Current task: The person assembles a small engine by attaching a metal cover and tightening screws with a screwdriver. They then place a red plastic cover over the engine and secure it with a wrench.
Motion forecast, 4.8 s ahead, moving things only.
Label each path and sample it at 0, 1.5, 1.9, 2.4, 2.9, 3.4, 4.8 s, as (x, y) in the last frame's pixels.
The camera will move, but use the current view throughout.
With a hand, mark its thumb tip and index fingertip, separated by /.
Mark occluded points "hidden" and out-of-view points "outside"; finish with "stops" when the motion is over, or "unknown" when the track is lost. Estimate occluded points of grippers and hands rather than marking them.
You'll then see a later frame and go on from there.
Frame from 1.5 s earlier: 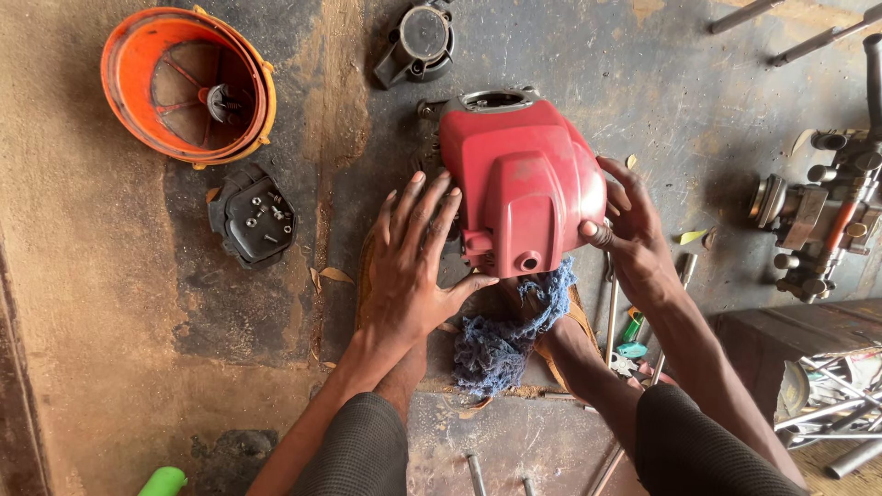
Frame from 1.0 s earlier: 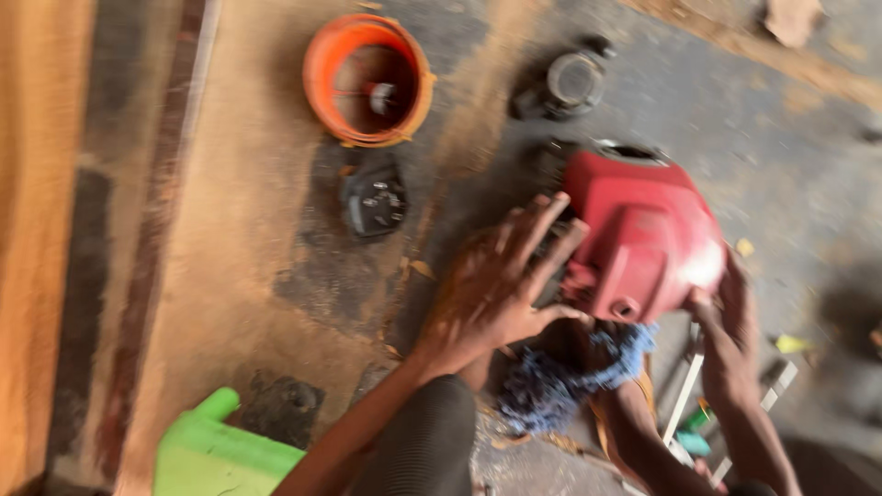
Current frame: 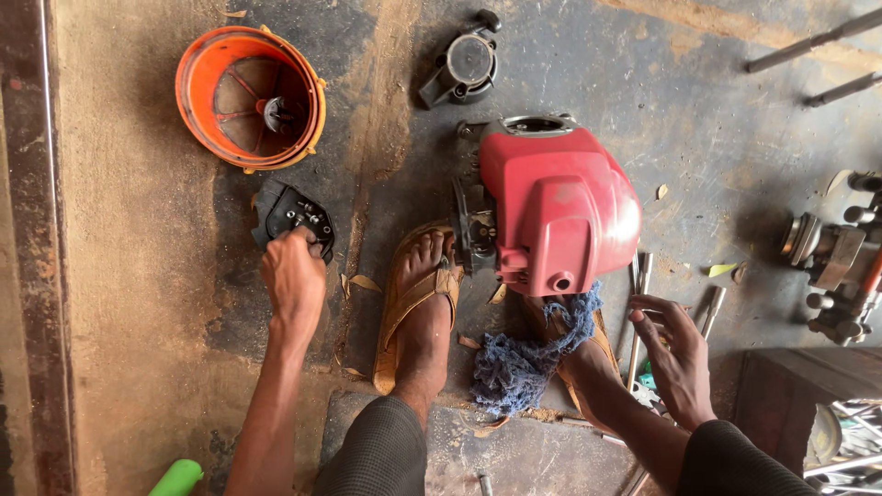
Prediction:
metal T-handle socket wrench: (639, 310) (639, 310) (639, 310) (639, 310) (639, 310) (664, 302) (835, 451)
left hand: (305, 253)/(307, 235) (529, 287)/(558, 266) (527, 285)/(560, 263) (545, 276)/(565, 258) (550, 288)/(551, 282) (566, 337)/(552, 322) (815, 467)/(799, 418)
right hand: (637, 316)/(634, 301) (635, 327)/(638, 307) (635, 327)/(640, 307) (618, 334)/(619, 318) (555, 323)/(557, 306) (583, 337)/(589, 319) outside

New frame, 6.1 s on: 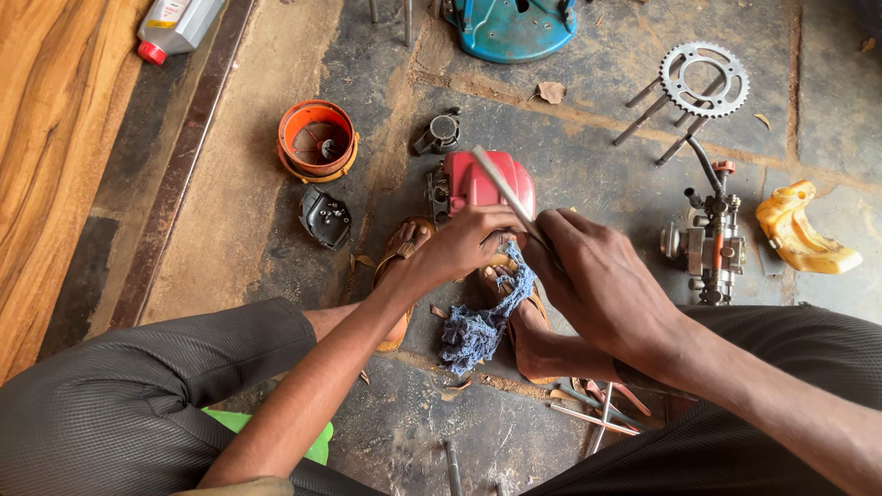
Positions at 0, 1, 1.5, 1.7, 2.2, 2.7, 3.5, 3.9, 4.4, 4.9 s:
metal T-handle socket wrench: (515, 207) (529, 225) (503, 230) (542, 216) (525, 205) (483, 228) (542, 193) (418, 233) (548, 199) (536, 176)
left hand: (504, 241)/(527, 226) (528, 236)/(527, 216) (526, 236)/(525, 219) (523, 236)/(526, 219) (513, 214)/(523, 194) (516, 222)/(527, 201) (525, 218)/(528, 204) (493, 208)/(499, 195) (475, 220)/(480, 205) (447, 224)/(450, 205)
right hand: (527, 245)/(549, 251) (538, 227)/(579, 258) (596, 228)/(505, 189) (595, 235)/(510, 199) (541, 237)/(574, 254) (550, 242)/(514, 202) (560, 236)/(566, 216) (490, 255)/(477, 224) (461, 246)/(453, 203) (528, 281)/(500, 226)

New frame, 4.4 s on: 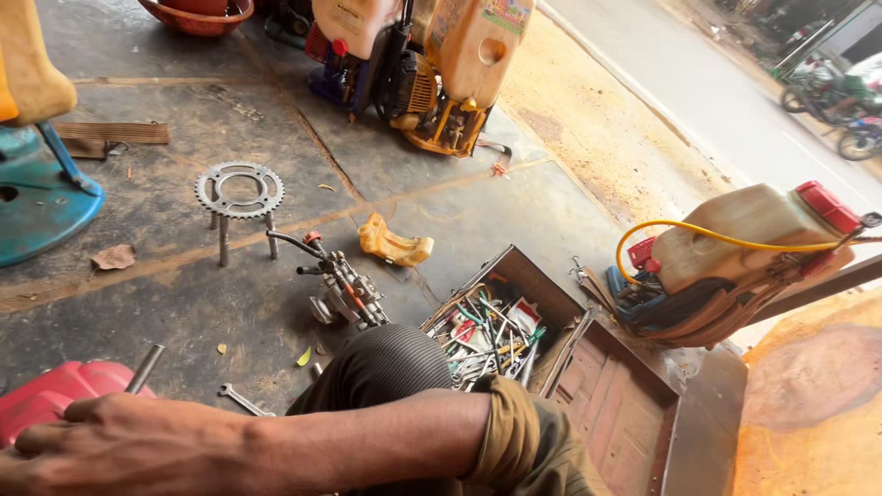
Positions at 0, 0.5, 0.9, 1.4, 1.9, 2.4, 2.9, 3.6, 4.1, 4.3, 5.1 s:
small engine with red plastic cover: (66, 393) (66, 393) (66, 393) (66, 393) (109, 384) (144, 405) (131, 384) (114, 383) (110, 383) (106, 385) (100, 373)
metal T-handle socket wrench: (142, 372) (90, 369) (93, 394) outside outside outside (141, 405) (270, 389) (340, 284) (365, 248) (298, 388)
left hand: (120, 432)/(113, 414) (86, 464)/(74, 443) (105, 464)/(88, 439) (80, 478)/(79, 438) (109, 433)/(106, 379) (190, 444)/(174, 371) (205, 413)/(150, 361) (208, 394)/(128, 357) (197, 384)/(118, 357) (192, 389)/(114, 359) (170, 376)/(96, 346)
right hand: outside (106, 490)/(14, 470) outside outside/(108, 465) outside outside (107, 471)/(89, 474) (260, 385)/(253, 382) (190, 433)/(183, 454) (186, 449)/(177, 472) (212, 449)/(222, 437)

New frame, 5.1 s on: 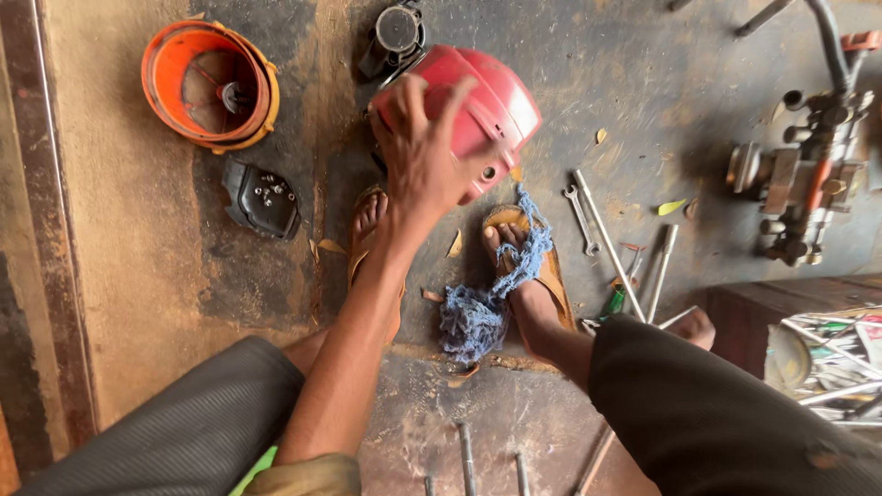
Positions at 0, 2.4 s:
metal T-handle socket wrench: (611, 251) (593, 239)
frayed blue rag: (478, 314) (457, 250)
right hand: (509, 263)/(513, 244) (465, 242)/(464, 220)

